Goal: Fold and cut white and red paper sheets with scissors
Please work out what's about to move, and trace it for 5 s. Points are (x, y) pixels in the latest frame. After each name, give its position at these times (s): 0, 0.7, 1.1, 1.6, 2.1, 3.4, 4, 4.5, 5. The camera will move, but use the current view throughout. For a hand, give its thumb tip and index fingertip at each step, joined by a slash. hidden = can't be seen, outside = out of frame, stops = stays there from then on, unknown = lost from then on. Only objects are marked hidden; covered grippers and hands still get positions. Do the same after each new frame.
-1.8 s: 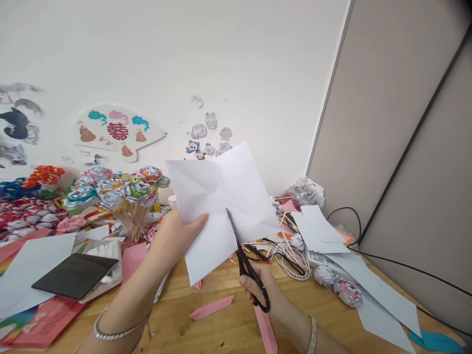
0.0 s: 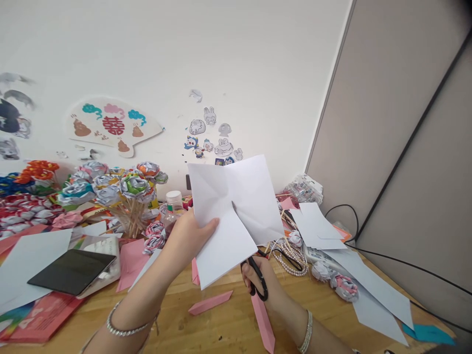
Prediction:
black-handled scissors: (251, 262) (257, 266) (260, 273) (262, 274) (264, 271) (272, 258) (274, 253) (275, 249) (268, 247)
stack of white paper sheets: (230, 216) (233, 221) (236, 226) (235, 227) (235, 229) stops
left hand: (217, 218)/(213, 212) (222, 221)/(219, 212) (224, 225)/(222, 219) (226, 226)/(222, 222) (232, 229)/(228, 225) (238, 234)/(234, 230) (241, 236)/(237, 234) (243, 238)/(239, 234) (241, 239)/(240, 235)
right hand: (240, 263)/(245, 276) (238, 265)/(247, 276) (243, 261)/(249, 280) (243, 263)/(249, 273) (244, 257)/(248, 271) (246, 252)/(252, 265) unknown

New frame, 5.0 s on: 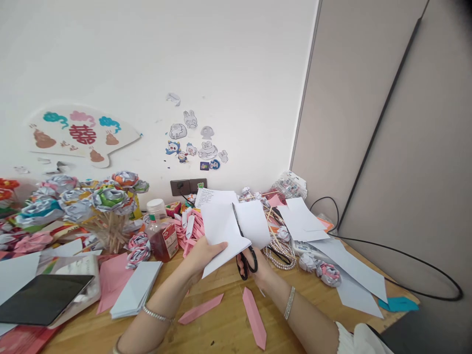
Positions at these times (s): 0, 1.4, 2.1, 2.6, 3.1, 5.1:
black-handled scissors: (244, 248) (242, 251) (231, 285) stops
stack of white paper sheets: (223, 236) (205, 249) (189, 258) (199, 265) (206, 275) (217, 250)
narrow piece of white paper: hidden (251, 224) (251, 224) (246, 226) (221, 242) hidden
left hand: (228, 242)/(228, 238) (210, 244)/(207, 241) (191, 248)/(192, 247) (199, 250)/(199, 251) (192, 246)/(205, 249) (204, 258)/(204, 250)
right hand: (239, 241)/(239, 259) (234, 254)/(239, 265) (245, 265)/(244, 262) (258, 234)/(254, 224) (242, 253)/(237, 237) (239, 253)/(237, 240)

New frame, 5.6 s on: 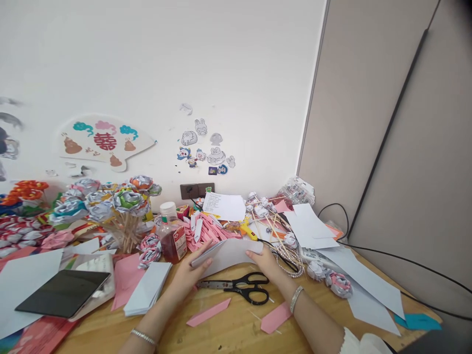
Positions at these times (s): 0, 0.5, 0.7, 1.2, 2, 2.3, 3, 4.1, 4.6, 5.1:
stack of white paper sheets: (227, 254) (225, 257) (224, 265) (225, 269) (228, 258) (228, 255) (229, 261) (225, 262) (226, 261) (228, 273)
left hand: (212, 258)/(211, 242) (212, 253)/(216, 245) (207, 255)/(211, 250) (210, 265)/(213, 277) (212, 259)/(209, 270) unknown

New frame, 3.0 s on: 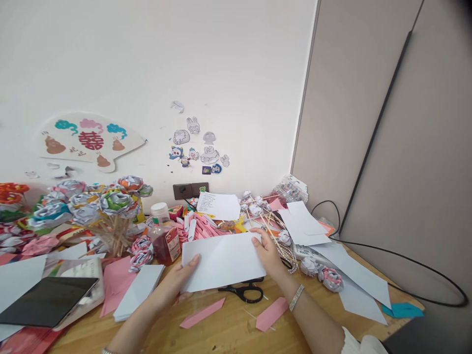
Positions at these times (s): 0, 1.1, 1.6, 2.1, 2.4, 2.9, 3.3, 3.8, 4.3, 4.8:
stack of white paper sheets: (223, 261) (219, 262) (220, 260) (222, 272) (221, 274) (222, 273) (224, 271) (229, 279) (225, 277) (221, 270)
left hand: (203, 255)/(202, 275) (217, 261)/(222, 264) (217, 268)/(220, 273) unknown
right hand: (253, 238)/(250, 229) (228, 269)/(222, 250) (213, 290)/(208, 266) (228, 260)/(228, 247) (226, 265)/(228, 249) (226, 265)/(232, 245) (230, 256)/(226, 253) (240, 247)/(242, 262) (237, 252)/(243, 269) (232, 262)/(239, 273)

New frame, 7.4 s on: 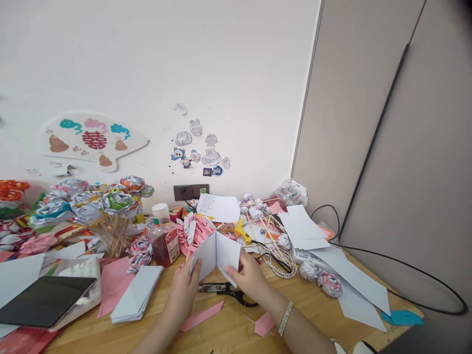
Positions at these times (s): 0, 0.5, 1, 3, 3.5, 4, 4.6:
black-handled scissors: (228, 289) (228, 289) (228, 289) (233, 262) (226, 272) (230, 258) (231, 255)
stack of white paper sheets: (216, 256) (216, 261) (215, 253) hidden (210, 217) (224, 222) (226, 221)
left hand: (203, 259)/(207, 258) (213, 266)/(214, 249) unknown
right hand: (228, 265)/(226, 253) (223, 268)/(220, 257) (232, 263)/(225, 252) (248, 272)/(240, 256) (227, 300)/(217, 272) (234, 285)/(222, 267) (238, 279)/(223, 261)

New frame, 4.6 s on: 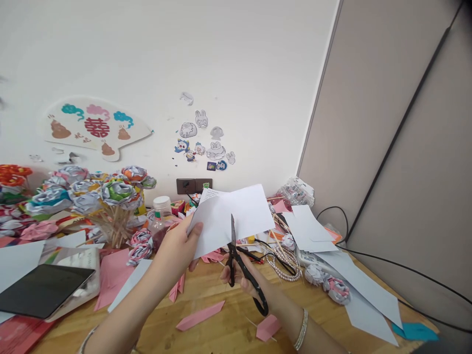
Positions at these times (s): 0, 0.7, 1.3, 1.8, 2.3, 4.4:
stack of white paper sheets: (231, 218) (234, 217) (230, 217) (229, 216) (227, 217) (223, 236)
left hand: (203, 225)/(207, 222) (205, 224)/(208, 224) (203, 224)/(207, 226) (202, 223)/(207, 222) (201, 224)/(206, 221) (212, 238)/(216, 233)
right hand: (242, 281)/(226, 260) (243, 280)/(226, 263) (236, 280)/(234, 273) (231, 273)/(231, 271) (232, 273)/(231, 271) (235, 262)/(235, 272)

